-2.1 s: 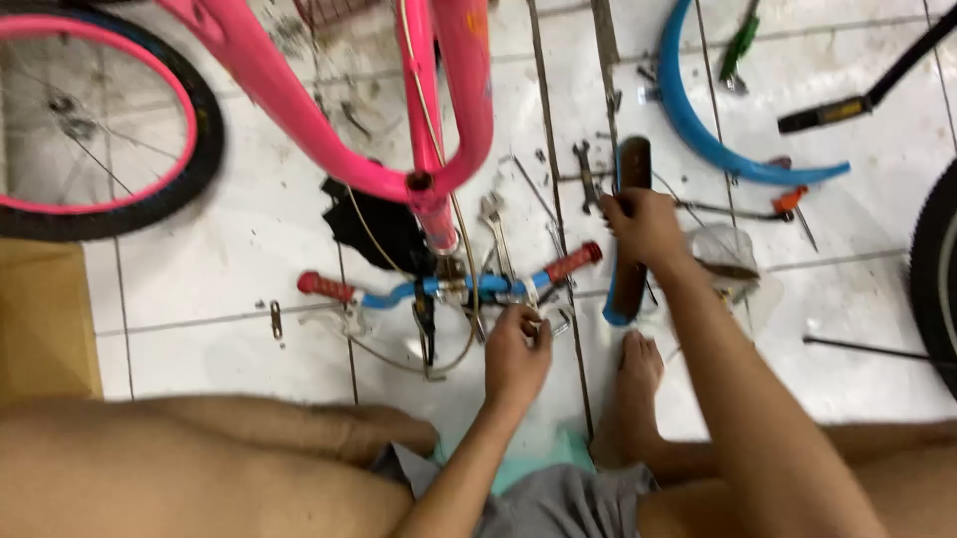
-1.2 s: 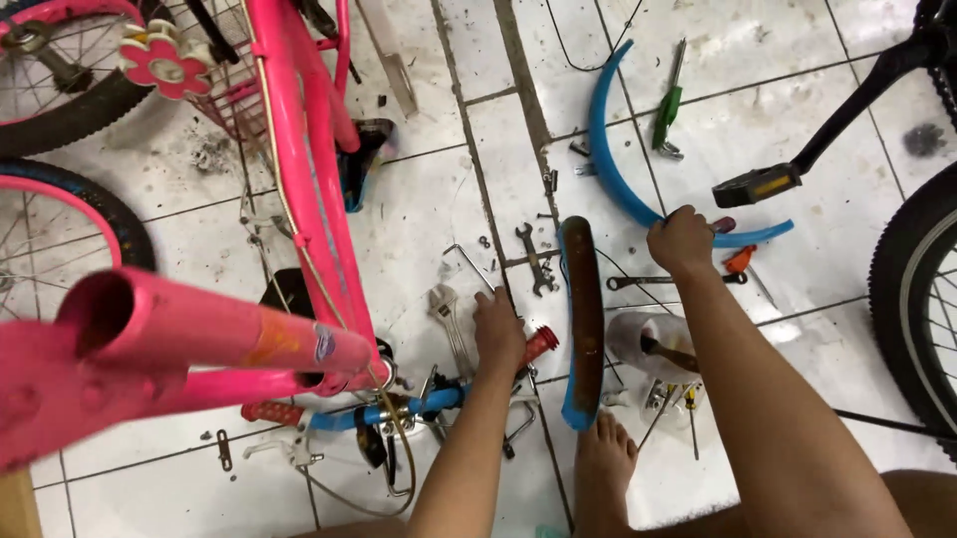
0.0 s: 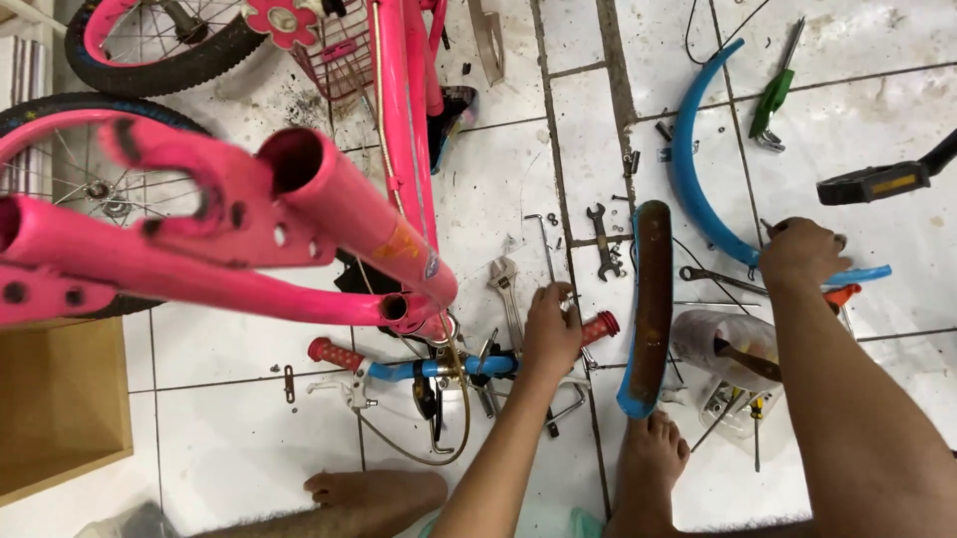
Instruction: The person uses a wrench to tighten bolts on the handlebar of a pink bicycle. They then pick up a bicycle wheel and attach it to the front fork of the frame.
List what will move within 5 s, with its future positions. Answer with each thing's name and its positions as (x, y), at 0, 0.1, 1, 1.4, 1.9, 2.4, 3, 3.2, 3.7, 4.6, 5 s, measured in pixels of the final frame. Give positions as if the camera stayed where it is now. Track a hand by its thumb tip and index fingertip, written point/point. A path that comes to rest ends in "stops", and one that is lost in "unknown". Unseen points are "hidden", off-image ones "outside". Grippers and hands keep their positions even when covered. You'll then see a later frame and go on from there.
small red-handled screwdriver: (772, 229) (776, 220) (542, 352) (542, 364) (546, 370) (538, 366) (537, 359) (536, 356) (544, 356) (545, 362) (536, 370)
left hand: (571, 309)/(572, 291) (577, 320)/(578, 299) (512, 385)/(487, 372) (523, 374)/(515, 354) (527, 362)/(515, 359) (523, 364)/(513, 360) (522, 368)/(510, 359) (523, 367)/(511, 354) (515, 366)/(504, 355) (522, 370)/(513, 363) (520, 367)/(511, 363)
right hand: (778, 255)/(785, 243) (789, 247)/(781, 237) (534, 356)/(530, 343) (535, 362)/(538, 352) (543, 362)/(547, 354) (535, 362)/(537, 353) (548, 346)/(552, 340) (542, 336)/(547, 342) (550, 354)/(548, 346) (559, 349)/(550, 350) (536, 360)/(547, 364)

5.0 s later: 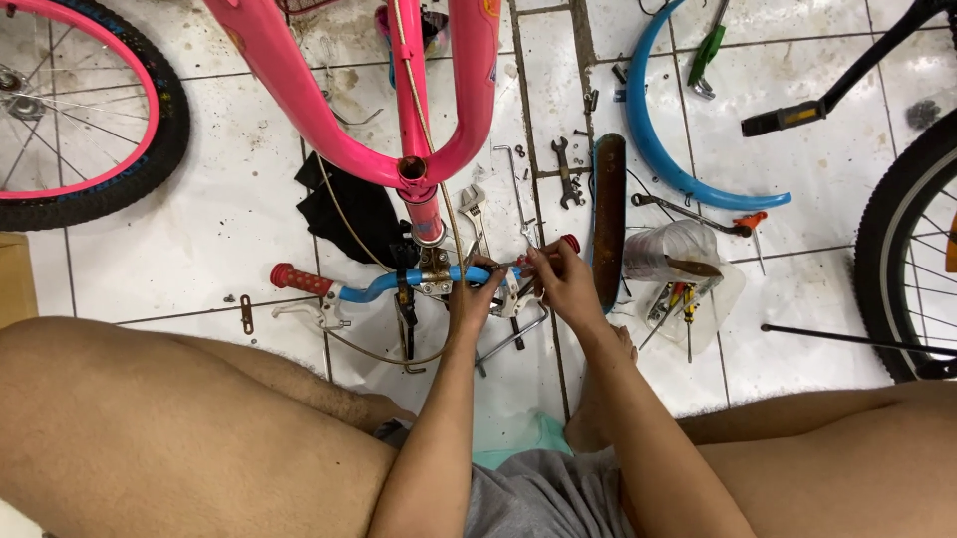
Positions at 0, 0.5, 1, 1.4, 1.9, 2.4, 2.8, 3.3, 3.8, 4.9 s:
left hand: (503, 272)/(494, 270) (503, 270)/(495, 269) (503, 270)/(494, 269) (507, 271)/(497, 267) (506, 279)/(491, 268) (507, 274)/(482, 263) (503, 280)/(470, 264) (504, 276)/(474, 257) (510, 274)/(493, 266) (515, 273)/(502, 267)
right hand: (527, 252)/(533, 260) (537, 244)/(526, 253) (531, 251)/(534, 253) (534, 256)/(532, 253) (540, 256)/(542, 280) (542, 251)/(533, 260) (545, 256)/(538, 294) (543, 261)/(530, 258) (539, 255)/(533, 267) (551, 251)/(540, 259)

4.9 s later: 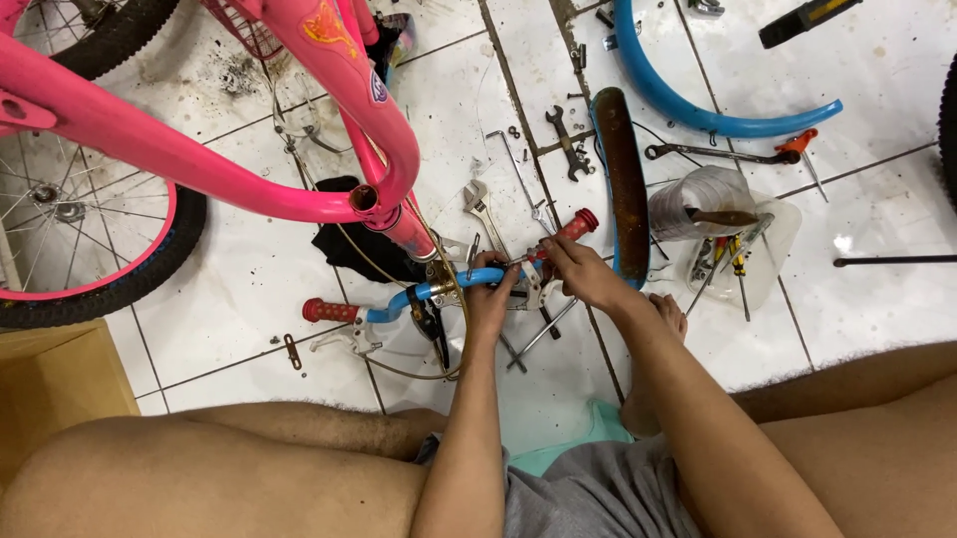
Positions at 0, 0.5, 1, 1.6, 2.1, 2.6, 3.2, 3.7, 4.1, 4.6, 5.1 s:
small red-handled screwdriver: (540, 254) (530, 255) (535, 266) (528, 278) (526, 259) (529, 248) (530, 259) stops
left hand: (521, 269)/(507, 265) (519, 269)/(504, 266) (513, 272)/(503, 267) (515, 274)/(477, 255) (506, 270)/(479, 253) (512, 277)/(491, 261) (515, 264)/(509, 265) (512, 268)/(496, 262) (502, 269)/(498, 263) (504, 271)/(497, 263) (509, 273)/(484, 257)
right hand: (548, 241)/(543, 249) (535, 243)/(538, 240) (536, 246)/(543, 278) (530, 262)/(549, 301) (528, 255)/(539, 254) (535, 235)/(529, 240) (530, 241)/(550, 275) (528, 261)/(534, 251) (519, 242)/(530, 274) (519, 236)/(538, 237) (536, 250)/(551, 265)

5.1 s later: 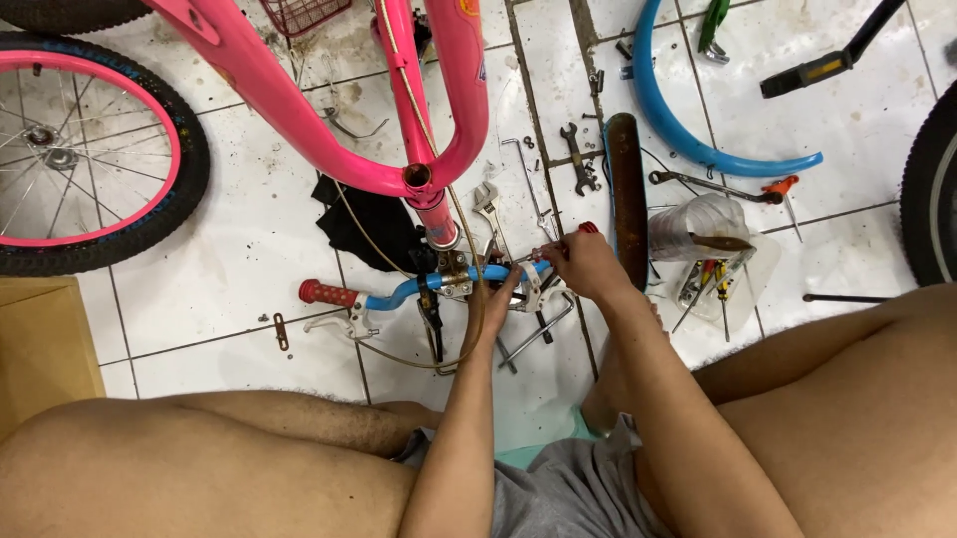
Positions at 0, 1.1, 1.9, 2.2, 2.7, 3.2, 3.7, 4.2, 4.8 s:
left hand: (523, 268)/(497, 252) (527, 268)/(514, 260) (530, 277)/(502, 267) (525, 277)/(495, 263) (522, 277)/(499, 264) (521, 285)/(494, 271) (522, 275)/(511, 279) (522, 271)/(508, 274) (526, 265)/(475, 256)
right hand: (551, 249)/(564, 265) (546, 232)/(559, 262) (542, 236)/(548, 244) (552, 239)/(550, 256) (548, 238)/(552, 263) (555, 246)/(551, 296) (551, 247)/(546, 259) (550, 241)/(544, 291) (549, 234)/(535, 255)

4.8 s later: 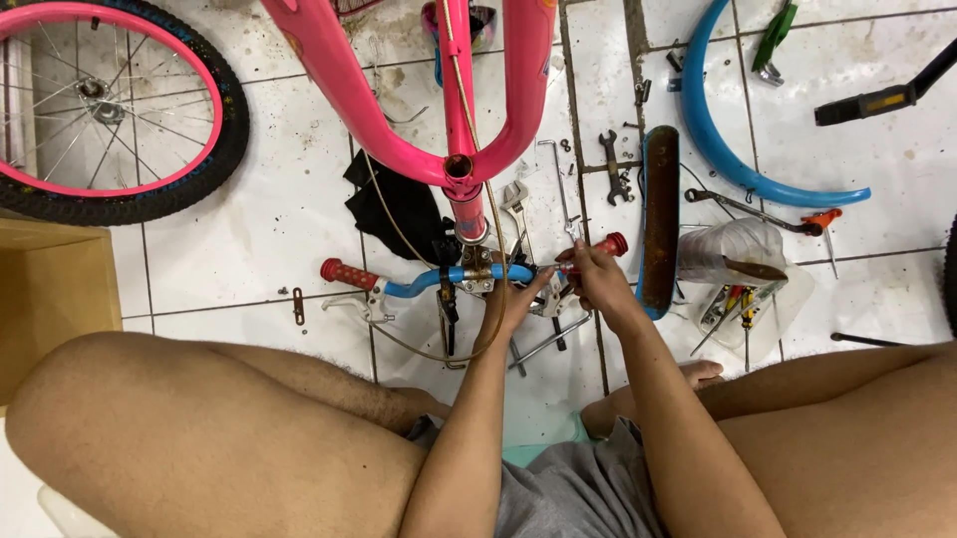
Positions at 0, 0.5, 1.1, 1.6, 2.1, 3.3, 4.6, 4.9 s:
left hand: (551, 268)/(499, 254) (558, 274)/(497, 251) (551, 272)/(494, 251) (549, 269)/(496, 250) (548, 277)/(515, 262) (553, 278)/(523, 264) (552, 272)/(545, 271) (548, 269)/(543, 268)
right hand: (577, 240)/(560, 260) (573, 240)/(568, 275) (574, 244)/(571, 260) (577, 244)/(569, 263) (564, 247)/(565, 257) (568, 246)/(564, 290) (580, 243)/(578, 281) (568, 280)/(571, 258)

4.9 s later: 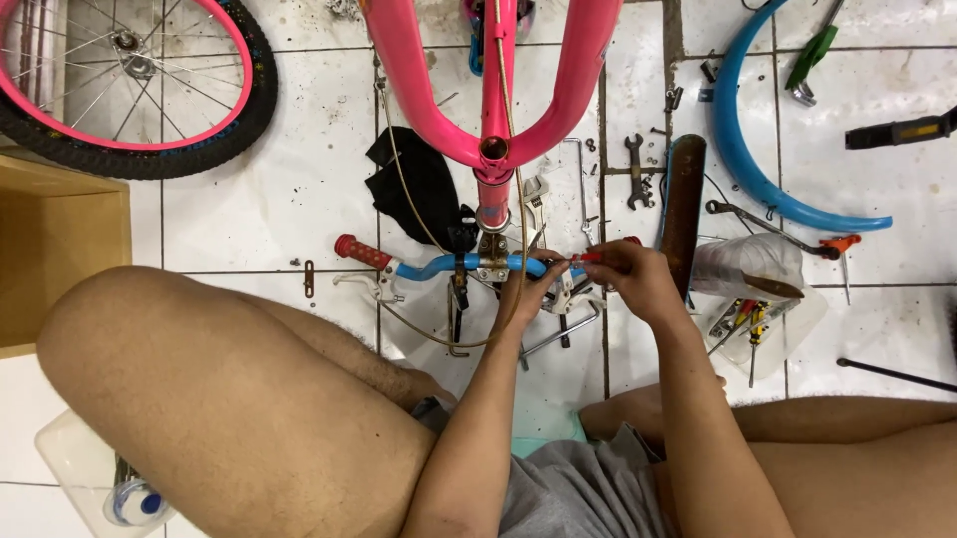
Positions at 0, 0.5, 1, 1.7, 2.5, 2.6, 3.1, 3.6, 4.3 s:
right hand: (586, 275)/(590, 254) (591, 277)/(593, 243) (584, 243)/(590, 260) (590, 260)/(591, 258) (586, 248)/(590, 260) (593, 259)/(601, 261) (594, 266)/(604, 262) (594, 267)/(604, 257) (593, 258)/(594, 282)

